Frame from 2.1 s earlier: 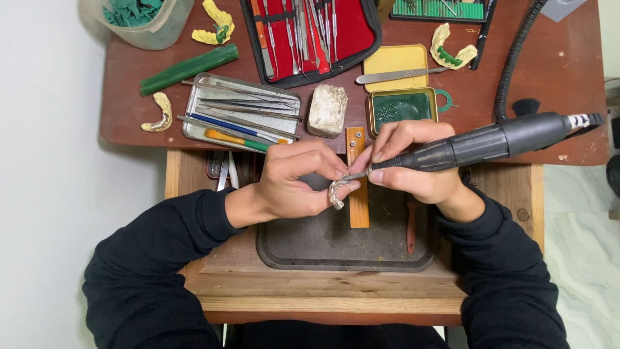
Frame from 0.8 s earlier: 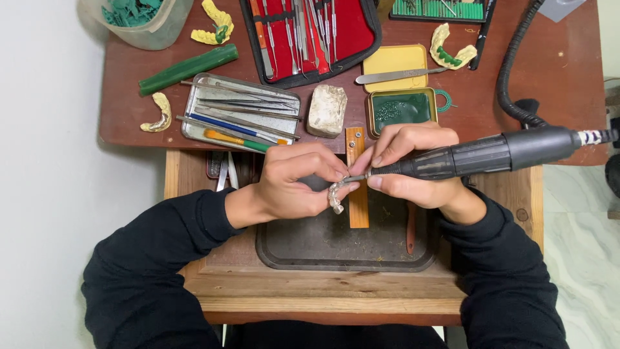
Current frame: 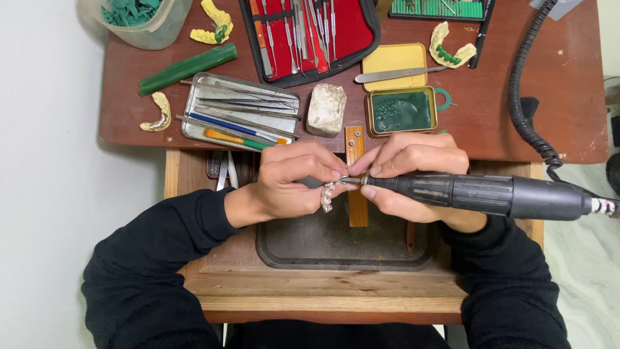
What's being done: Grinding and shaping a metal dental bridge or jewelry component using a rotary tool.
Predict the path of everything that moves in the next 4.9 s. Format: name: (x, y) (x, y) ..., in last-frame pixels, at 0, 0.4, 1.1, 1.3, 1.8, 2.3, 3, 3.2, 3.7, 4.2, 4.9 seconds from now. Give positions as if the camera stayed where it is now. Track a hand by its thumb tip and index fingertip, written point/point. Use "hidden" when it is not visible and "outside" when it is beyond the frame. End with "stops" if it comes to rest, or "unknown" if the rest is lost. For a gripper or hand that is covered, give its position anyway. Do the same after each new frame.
black rotary handpiece: (480, 193) (477, 212) (469, 221) (469, 215) (469, 219) (473, 218) (473, 220) (473, 218) (472, 220) (455, 243) (443, 251)
left hand: (349, 181)/(334, 182) (346, 181)/(334, 182) (343, 175)/(332, 183) (343, 175)/(332, 183) (341, 174)/(333, 184) (341, 176)/(332, 185) (337, 180)/(333, 185) (336, 179)/(332, 185) (332, 184)/(336, 187) (330, 184)/(333, 187) (335, 181)/(332, 185)
right hand: (363, 185)/(375, 180) (362, 192)/(374, 187) (358, 192)/(371, 188) (361, 191)/(374, 186) (363, 194)/(375, 189) (365, 199)/(378, 192) (367, 199)/(377, 192) (367, 200)/(378, 193) (370, 201)/(383, 193) (360, 201)/(369, 198) (354, 201)/(363, 200)

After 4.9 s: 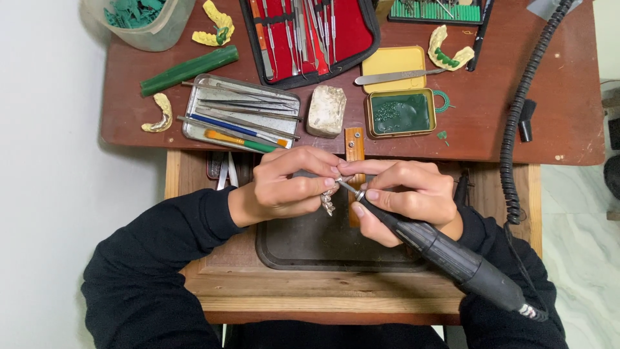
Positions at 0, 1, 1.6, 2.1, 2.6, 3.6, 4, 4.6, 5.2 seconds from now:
black rotary handpiece: (443, 252) (442, 250) (445, 250) (453, 246) (460, 237) (456, 237) (457, 240) (461, 237) (473, 199)
right hand: (354, 202)/(363, 201) (355, 204)/(364, 203) (356, 204)/(368, 204) (364, 211)/(373, 206) (370, 204)/(381, 197) (365, 202)/(375, 197) (365, 204)/(376, 200) (365, 204)/(376, 200) (383, 198)/(392, 187)

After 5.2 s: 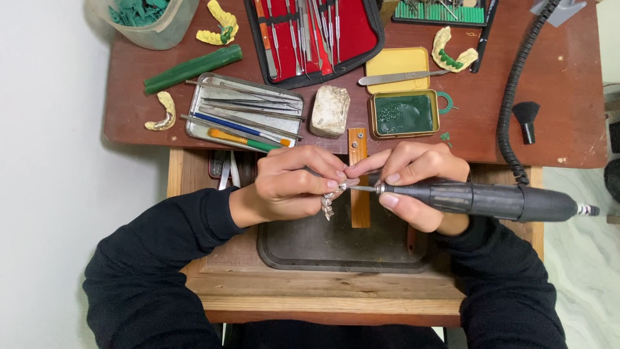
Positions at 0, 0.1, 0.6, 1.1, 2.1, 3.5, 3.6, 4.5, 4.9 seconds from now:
black rotary handpiece: (477, 199) (477, 196) (471, 203) (471, 205) (474, 203) (474, 187) (474, 187) (475, 196) (473, 191)

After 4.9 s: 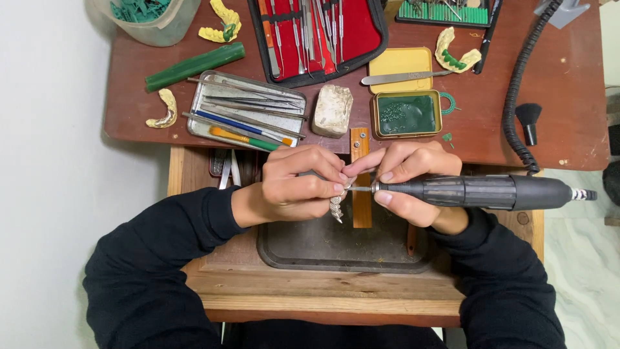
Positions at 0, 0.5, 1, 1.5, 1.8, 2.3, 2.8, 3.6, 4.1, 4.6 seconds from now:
black rotary handpiece: (473, 191) (479, 185) (495, 179) (511, 179) (505, 179) (503, 171) (493, 183) (488, 198) (486, 187) (484, 183)
silver metal dental bridge: (336, 203) (333, 195) (336, 172) (342, 188) (346, 200) (338, 144) (347, 158) (348, 168) (350, 175) (350, 175)
left hand: (343, 181)/(341, 193) (353, 177)/(338, 182) (360, 190)/(352, 167) (371, 321)/(374, 310) (367, 203)/(373, 187) (337, 157)/(341, 134) (340, 166)/(344, 138) (344, 191)/(341, 151) (347, 199)/(352, 154) (351, 190)/(349, 154)
right hand: (380, 196)/(391, 184) (387, 190)/(398, 175) (403, 175)/(418, 159) (424, 177)/(445, 159) (417, 177)/(435, 160) (403, 166)/(423, 145) (394, 180)/(407, 162) (385, 190)/(401, 179) stops

